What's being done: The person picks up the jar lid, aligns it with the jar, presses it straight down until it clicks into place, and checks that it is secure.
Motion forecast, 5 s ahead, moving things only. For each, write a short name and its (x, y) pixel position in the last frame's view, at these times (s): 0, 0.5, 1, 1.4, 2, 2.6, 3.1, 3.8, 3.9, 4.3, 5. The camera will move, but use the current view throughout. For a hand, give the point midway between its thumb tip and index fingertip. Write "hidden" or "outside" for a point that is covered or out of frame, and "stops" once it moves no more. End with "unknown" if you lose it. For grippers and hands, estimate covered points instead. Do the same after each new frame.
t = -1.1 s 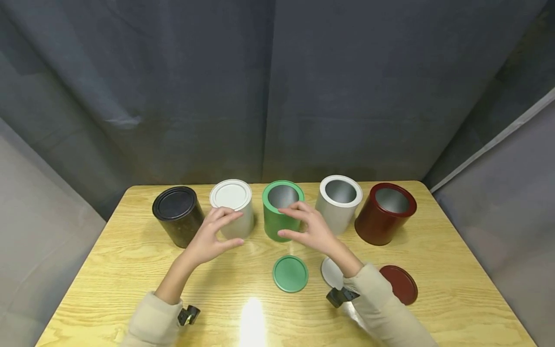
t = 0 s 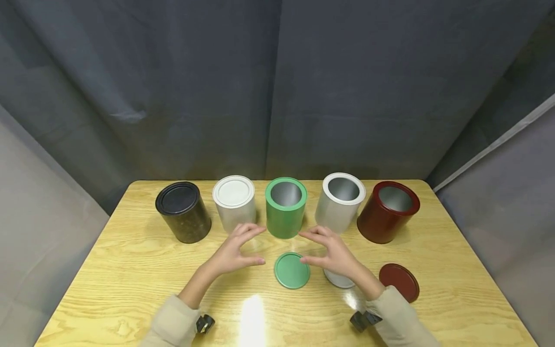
left hand: (274, 243) (281, 253) (284, 257) (285, 261) (287, 265) (289, 264) (289, 263) (288, 261) (288, 261) (287, 258) (288, 256)
right hand: (308, 245) (313, 255) (311, 261) (311, 264) (310, 265) (308, 265) (307, 265) (307, 263) (307, 263) (308, 261) (309, 258)

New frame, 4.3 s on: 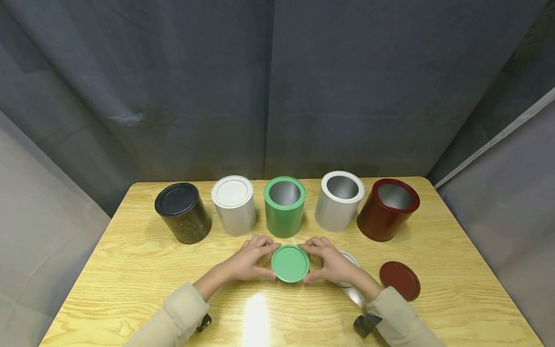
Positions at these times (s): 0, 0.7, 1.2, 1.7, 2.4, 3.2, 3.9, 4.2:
green jar lid: (290, 263) (291, 260) (290, 255) (290, 249) (289, 240) (287, 224) (289, 204) (289, 196)
left hand: (287, 258) (287, 255) (286, 250) (285, 245) (284, 236) (283, 221) (281, 202) (281, 196)
right hand: (308, 261) (308, 257) (309, 253) (308, 247) (307, 239) (307, 222) (308, 204) (308, 197)

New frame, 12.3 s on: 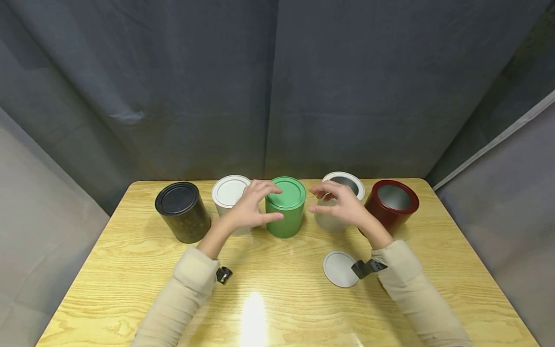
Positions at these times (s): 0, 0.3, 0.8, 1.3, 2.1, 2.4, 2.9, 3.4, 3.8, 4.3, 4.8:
left hand: (290, 204) (293, 208) (299, 216) (307, 222) (327, 238) (332, 242) (337, 251) (339, 257) (339, 259) stops
right hand: (317, 200) (320, 205) (328, 214) (340, 219) (360, 235) (365, 238) (363, 249) (359, 258) (357, 261) (357, 264) (354, 265)

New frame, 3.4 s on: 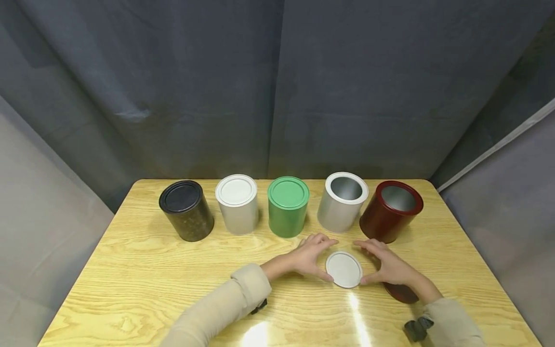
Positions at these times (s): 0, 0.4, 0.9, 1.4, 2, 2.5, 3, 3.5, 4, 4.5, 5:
light gray jar lid: (344, 270) (344, 270) (344, 270) (344, 268) (344, 268) (346, 266) (346, 266) (347, 263) (348, 261) (349, 257) (350, 253)

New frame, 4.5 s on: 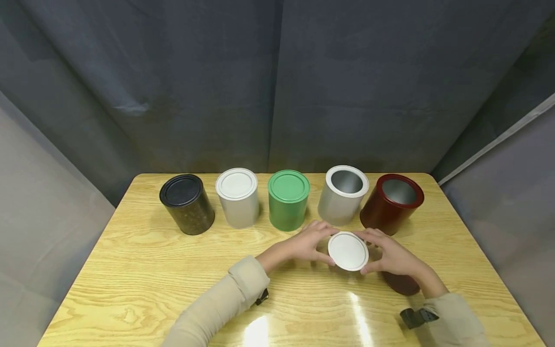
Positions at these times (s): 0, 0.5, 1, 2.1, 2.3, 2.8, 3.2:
light gray jar lid: (349, 251) (350, 246) (351, 239) (352, 221) (352, 217) (355, 201) (357, 190)
left hand: (344, 245) (345, 241) (345, 234) (346, 217) (346, 212) (347, 198) (347, 188)
right hand: (360, 250) (363, 244) (364, 238) (366, 220) (366, 215) (369, 201) (371, 191)

